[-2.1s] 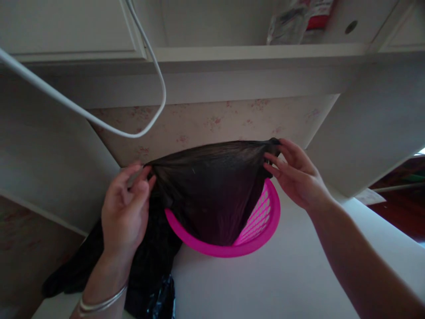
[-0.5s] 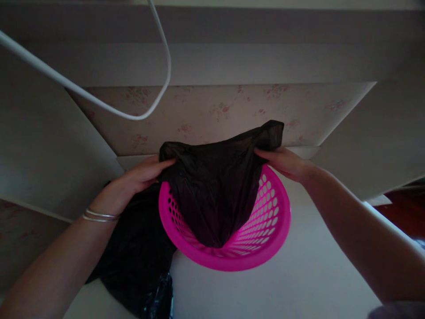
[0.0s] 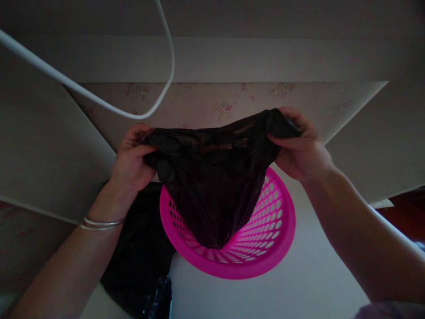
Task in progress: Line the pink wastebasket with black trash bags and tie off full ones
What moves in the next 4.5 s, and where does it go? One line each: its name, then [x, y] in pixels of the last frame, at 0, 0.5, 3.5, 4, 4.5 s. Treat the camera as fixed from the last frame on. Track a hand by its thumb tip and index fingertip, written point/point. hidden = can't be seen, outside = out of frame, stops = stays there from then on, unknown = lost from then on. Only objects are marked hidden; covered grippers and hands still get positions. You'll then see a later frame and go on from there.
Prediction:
full black trash bag: [216, 182] [217, 202] outside [214, 272] [208, 251]
left hand: [159, 142]/[148, 126] [204, 162]/[202, 146] unknown

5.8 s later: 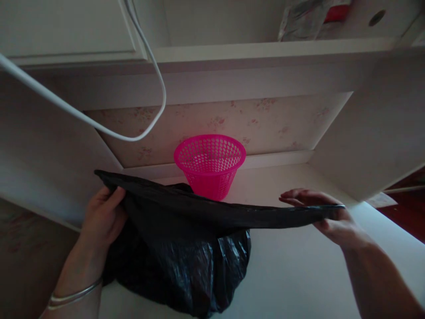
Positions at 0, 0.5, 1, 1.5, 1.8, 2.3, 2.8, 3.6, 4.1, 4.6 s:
full black trash bag: [203, 253] [207, 237] [208, 238] [208, 254] [216, 264] [218, 267] [217, 274] [216, 276] [216, 273] [216, 271]
left hand: [129, 189]/[126, 183] [132, 180]/[124, 173] [160, 203]/[163, 190] [176, 193]/[178, 198] [214, 203]/[208, 222] [219, 207]/[214, 208] [237, 256]/[241, 226] [236, 242]/[240, 237] [232, 272]/[236, 259] [220, 218]/[220, 213]
right hand: [318, 219]/[299, 195] [311, 180]/[319, 170] [294, 215]/[269, 188] [264, 201]/[258, 205] [235, 223]/[239, 219] [242, 222]/[230, 216] [230, 225]/[226, 205] [239, 208]/[231, 186] [235, 202]/[229, 209] [237, 235]/[232, 232]

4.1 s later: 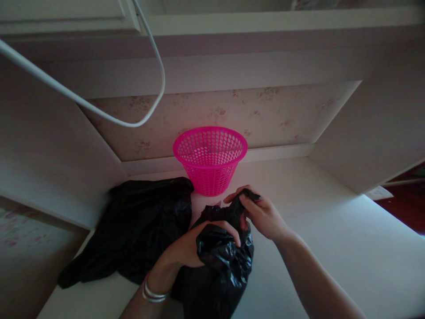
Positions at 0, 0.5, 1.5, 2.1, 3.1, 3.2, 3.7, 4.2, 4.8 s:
full black trash bag: [219, 266] [219, 264] [226, 263] [228, 262] [225, 257] [225, 256] [228, 256] stops
left hand: [236, 265]/[239, 251] [222, 211]/[222, 206] [225, 252]/[241, 239] [231, 260]/[244, 246] [244, 257]/[251, 253] [244, 255]/[250, 251] [217, 252]/[244, 244] [218, 240]/[241, 234] [217, 248]/[245, 240]
right hand: [238, 194]/[232, 202] [241, 228]/[236, 225] [236, 220]/[224, 208] [242, 223]/[228, 213] [237, 231]/[230, 228] [236, 227]/[233, 230] [242, 211]/[244, 195] [247, 209]/[238, 204] [249, 186]/[244, 197]

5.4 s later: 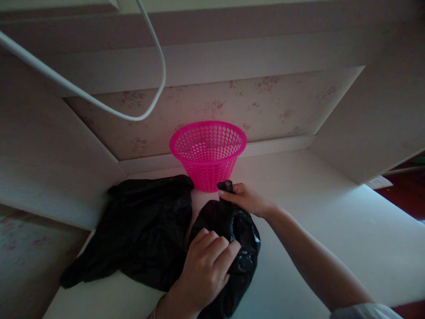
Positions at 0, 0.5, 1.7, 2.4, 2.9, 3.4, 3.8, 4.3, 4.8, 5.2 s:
full black trash bag: [228, 253] [229, 252] [223, 267] [223, 264] [219, 254] [224, 253] [233, 258] [229, 263] [226, 264] [219, 262]
left hand: [225, 254]/[241, 247] [244, 305]/[243, 299] [204, 242]/[214, 238] [219, 278]/[234, 276] [219, 298]/[245, 293] [226, 299]/[243, 260] [223, 259]/[238, 249] [228, 241]/[236, 225] [229, 239]/[236, 225] [222, 233]/[221, 205]
right hand: [217, 194]/[225, 206] [215, 193]/[226, 201] [220, 246]/[205, 234] [218, 250]/[205, 214] [229, 242]/[216, 206] [216, 205]/[211, 196] [210, 200]/[210, 192] [231, 190]/[228, 189] [234, 205]/[229, 203] [231, 215]/[234, 214]

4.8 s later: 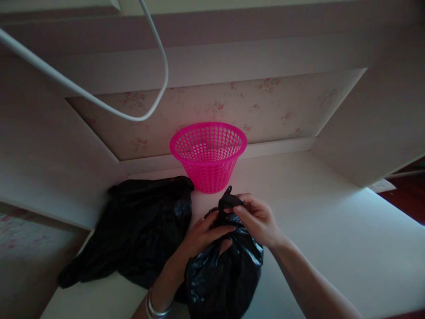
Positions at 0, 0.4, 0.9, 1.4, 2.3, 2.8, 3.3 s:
full black trash bag: [224, 268] [217, 265] [215, 269] [221, 275] [303, 198] [301, 194] [310, 185]
left hand: [228, 241]/[235, 227] [221, 235]/[220, 207] [226, 249]/[221, 211] [227, 218]/[238, 215] [219, 262]/[221, 257] unknown
right hand: [234, 207]/[229, 205] [231, 217]/[233, 217] [222, 253]/[204, 224] [223, 238]/[207, 235] [307, 176]/[295, 172] [302, 179]/[302, 161] [263, 193]/[266, 174]

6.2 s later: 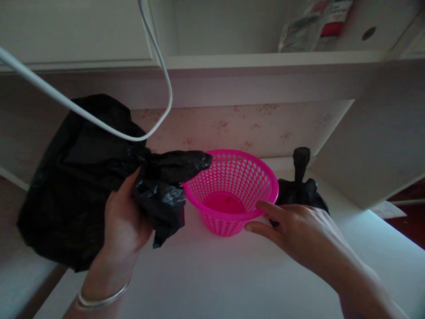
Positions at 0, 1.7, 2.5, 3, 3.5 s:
pink plastic wastebasket: [228, 192] [213, 246] stops
empty black trash bag: [100, 186] [198, 194] [197, 213] [206, 226] [210, 236]
right hand: [247, 222]/[253, 209] [259, 192]/[246, 193] [251, 190]/[244, 180] [277, 196]/[284, 182] [274, 218]/[274, 195]

